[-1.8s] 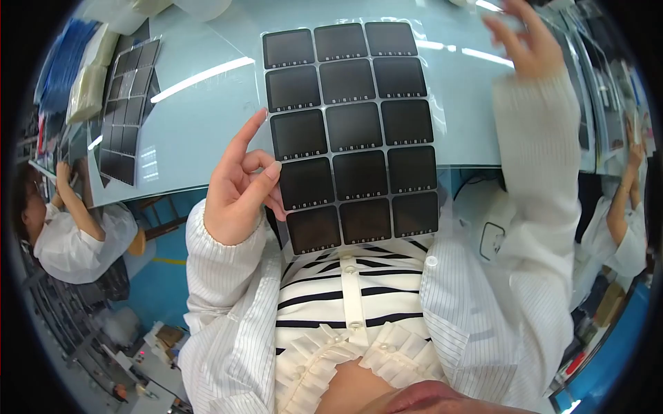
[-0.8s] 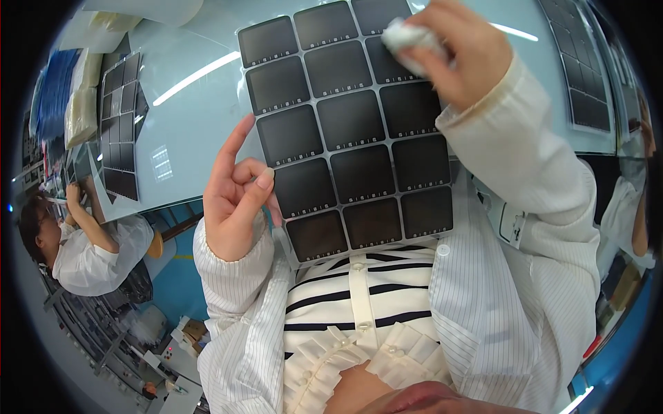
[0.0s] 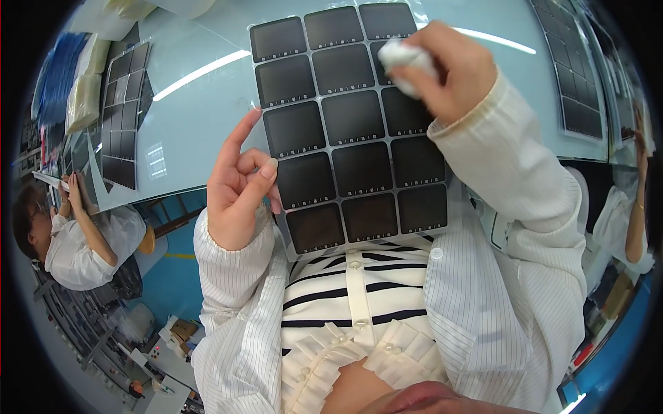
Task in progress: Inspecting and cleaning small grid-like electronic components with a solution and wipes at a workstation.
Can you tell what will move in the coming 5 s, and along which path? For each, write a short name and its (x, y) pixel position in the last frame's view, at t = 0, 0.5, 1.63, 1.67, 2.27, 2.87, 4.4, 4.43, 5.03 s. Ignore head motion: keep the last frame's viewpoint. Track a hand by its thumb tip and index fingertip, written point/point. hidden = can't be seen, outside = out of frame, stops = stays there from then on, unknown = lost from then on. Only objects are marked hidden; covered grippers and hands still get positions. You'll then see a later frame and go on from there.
clear sheet of black display panels: (352, 118) (357, 116) (590, 82) (591, 79) (569, 65) (573, 58) stops
crumpled white wipe: (407, 63) outside outside stops
clear sheet of black display panels: hidden hidden hidden hidden hidden hidden (353, 94) (354, 106) (375, 199)
single black-bordered display panel: hidden hidden hidden hidden hidden hidden (465, 128) (459, 142) hidden
left hand: (268, 168)/(255, 117) (270, 167)/(257, 114) (296, 182)/(320, 148) (295, 180)/(319, 145) (294, 163)/(318, 133) (297, 116)/(321, 96) (232, 84)/(277, 48) (230, 96)/(272, 56) (273, 157)/(292, 140)
right hand: (408, 56)/(413, 42) outside (602, 155)/(601, 156) (602, 150)/(601, 153) (595, 123)/(594, 131) unknown

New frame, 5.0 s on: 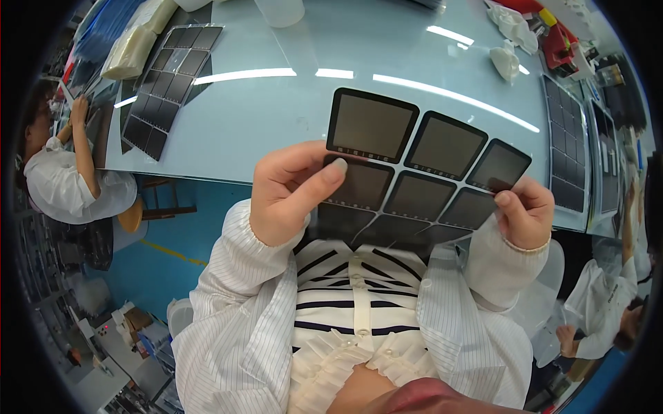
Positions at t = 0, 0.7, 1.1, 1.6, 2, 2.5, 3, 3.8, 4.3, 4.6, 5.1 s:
clear sheet of black display panels: (399, 228) (436, 206) (435, 207) (426, 207) (410, 209) (405, 209) (400, 210) (378, 203) (375, 203) (371, 204) (381, 203)
left hand: (334, 175)/(350, 166) (362, 188)/(351, 177) (359, 189)/(349, 176) (341, 178)/(335, 167) (319, 165)/(317, 166) (312, 161)/(314, 165) (306, 155)/(306, 168) (269, 141)/(278, 148) (263, 138)/(274, 149) unknown
right hand: (495, 195)/(495, 196) (521, 184)/(519, 191) (522, 184)/(520, 190) (515, 185)/(513, 191) (501, 188)/(503, 190) (494, 191)/(498, 194) (488, 192)/(493, 198) (471, 198)/(481, 181) (474, 197)/(485, 180) stops

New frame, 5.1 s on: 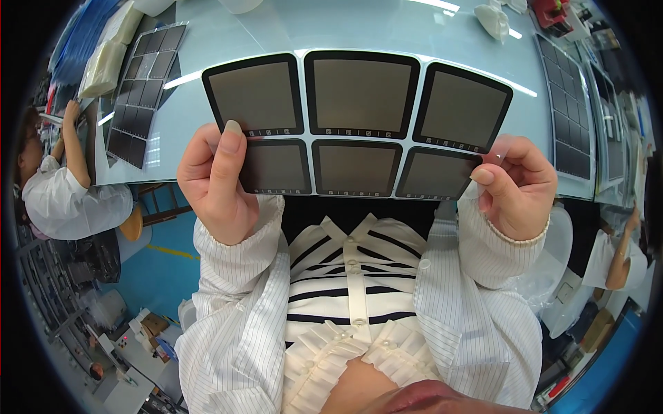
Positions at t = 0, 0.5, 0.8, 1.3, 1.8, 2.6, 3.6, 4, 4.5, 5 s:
clear sheet of black display panels: (355, 184) (362, 182) (363, 182) (371, 184) (406, 174) (380, 168) (428, 192) (439, 192) (441, 189) (475, 124)
single black-bordered display panel: hidden hidden hidden hidden hidden (425, 222) hidden hidden hidden (494, 203)
left hand: (227, 132)/(242, 137) (231, 136)/(247, 140) (235, 134)/(249, 140) (251, 132)/(258, 146) (300, 181)/(315, 131) (296, 180)/(300, 188) (350, 223)/(347, 221) (365, 225)/(343, 229) (367, 228)/(360, 216) (367, 224)/(372, 203)
right hand: (473, 168)/(483, 147) (485, 155)/(489, 144) (487, 146)/(489, 141) (493, 151)/(493, 143) (545, 127)/(544, 112) (536, 116)/(536, 97) (558, 135)/(557, 111) (562, 132)/(557, 108) (565, 126)/(554, 105) (607, 102)/(594, 73)

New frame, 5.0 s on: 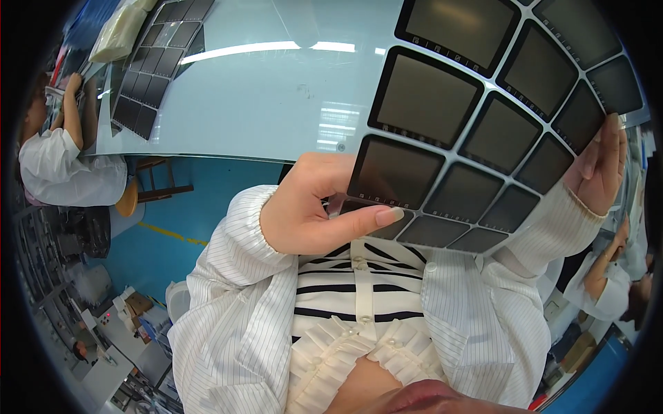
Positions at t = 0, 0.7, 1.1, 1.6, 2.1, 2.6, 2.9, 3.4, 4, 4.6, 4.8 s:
clear sheet of black display panels: (499, 135) (487, 154) (476, 148) (455, 135) (442, 114) (450, 62) (458, 42) (456, 61) (439, 33) (420, 32) (418, 34)
single black-bordered display panel: (509, 209) (504, 215) (496, 212) (488, 211) (488, 201) (502, 167) (512, 148) (504, 167) (464, 136) (451, 146) (440, 156)
left hand: (388, 217)/(395, 198) (386, 240)/(394, 224) (370, 235)/(378, 220) (347, 228)/(349, 214) (324, 216)/(331, 203) (302, 193)/(289, 193) (294, 179)/(266, 194) (291, 197)/(281, 203) (270, 262)/(328, 112) (405, 145)/(406, 124) (404, 150)/(403, 126)
right hand: (615, 132)/(607, 104) (605, 131)/(596, 102) (604, 123)/(593, 93) (599, 118)/(591, 85) (597, 98)/(587, 64) (606, 56)/(595, 38) unknown

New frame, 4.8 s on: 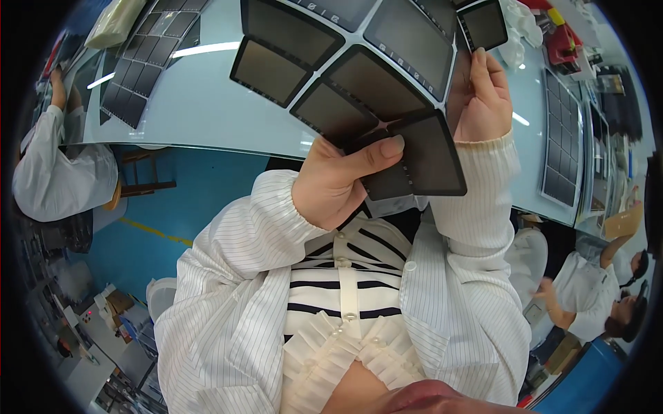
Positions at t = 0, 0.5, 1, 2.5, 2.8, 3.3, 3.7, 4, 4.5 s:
clear sheet of black display panels: (411, 36) (420, 26) (518, 30) (519, 44) (534, 54) (507, 56) (482, 41) (498, 40) (509, 41)
single black-bordered display panel: (427, 153) (429, 143) (448, 104) hidden hidden hidden hidden hidden hidden
left hand: (392, 145)/(391, 123) (393, 137)/(398, 106) (433, 213)/(370, 111) (175, 122)/(180, 121) (256, 192)/(272, 184) (301, 119)/(311, 104) (302, 110)/(304, 48) (318, 107)/(322, 41) (296, 73)/(301, 7)
right hand: (480, 53)/(476, 50) (545, 61)/(545, 60) (610, 117)/(603, 118) (624, 102)/(620, 87) (625, 114)/(618, 94) (610, 86)/(604, 66) (598, 66)/(591, 43) (596, 50)/(590, 28) (607, 57)/(593, 33)

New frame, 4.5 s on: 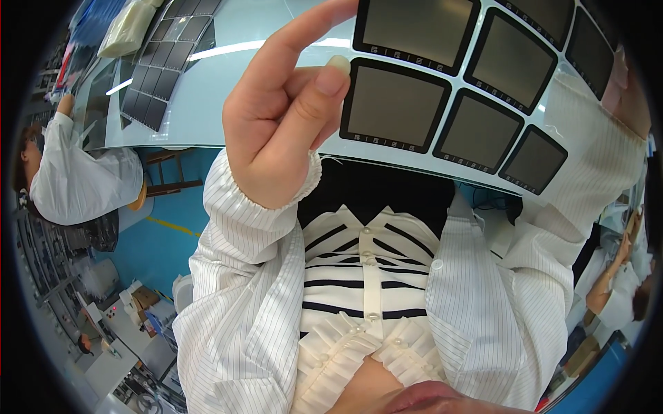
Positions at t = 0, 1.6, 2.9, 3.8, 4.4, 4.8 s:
clear sheet of black display panels: (523, 26) (446, 36) (405, 50) (403, 64) (410, 75) (408, 75)
left hand: (312, 69)/(311, 3) (253, 77)/(262, 22) (272, 123)/(275, 72) (294, 128)/(285, 74) (313, 128)/(323, 94) (308, 128)/(325, 102)

